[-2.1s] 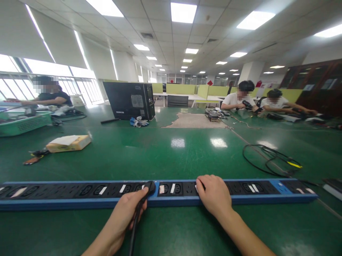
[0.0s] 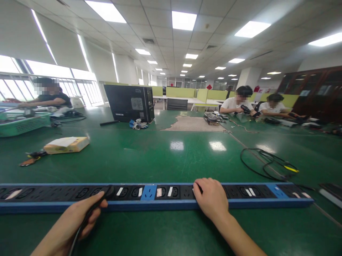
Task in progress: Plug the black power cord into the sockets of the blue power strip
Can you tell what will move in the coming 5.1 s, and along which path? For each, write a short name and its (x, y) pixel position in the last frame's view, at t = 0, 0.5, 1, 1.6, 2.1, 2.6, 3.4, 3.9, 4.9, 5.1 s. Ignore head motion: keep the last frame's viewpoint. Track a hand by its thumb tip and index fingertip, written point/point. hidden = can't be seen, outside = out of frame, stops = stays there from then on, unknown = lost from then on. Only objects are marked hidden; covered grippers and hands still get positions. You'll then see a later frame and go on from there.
black power cord with plug: (108, 192) (107, 184) (104, 175) (217, 191) (294, 199) (284, 185) hidden hidden (272, 187) (270, 188)
right hand: (197, 184)/(195, 187) (197, 183)/(195, 187) (196, 182)/(195, 187) (218, 199)/(216, 186) (296, 191)/(302, 207) (278, 181)/(285, 190) unknown

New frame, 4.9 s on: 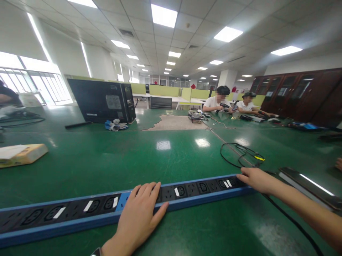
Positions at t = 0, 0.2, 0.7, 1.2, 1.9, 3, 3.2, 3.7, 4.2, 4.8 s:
black power cord with plug: (245, 177) (244, 178) (247, 176) (219, 184) (216, 184) (173, 193) (172, 192) (166, 195) (168, 194) (171, 200)
left hand: (166, 202)/(162, 185) (166, 202)/(162, 185) (166, 202)/(162, 184) (166, 202)/(162, 185) (166, 202)/(162, 185) (166, 203)/(162, 185) (166, 204)/(162, 186) (165, 204)/(163, 187) (164, 204)/(163, 186) (171, 208)/(174, 189)
right hand: (238, 174)/(245, 180) (237, 175)/(244, 181) (239, 171)/(248, 178) (214, 176)/(225, 185) (211, 180)/(219, 188) (169, 183)/(178, 193) (169, 182)/(176, 190) (163, 184)/(172, 188) (166, 186)/(174, 191) (175, 182)/(178, 193)

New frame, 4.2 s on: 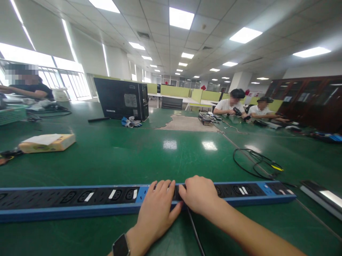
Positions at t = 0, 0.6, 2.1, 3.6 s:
black power cord with plug: (183, 193) (187, 199) (133, 165) (146, 191)
left hand: (179, 202)/(178, 184) (189, 206)/(191, 188) (134, 169)/(132, 164) (151, 197)/(150, 193)
right hand: (181, 185)/(188, 190) (191, 182)/(192, 193) (192, 188)/(188, 185) (192, 188)/(188, 184)

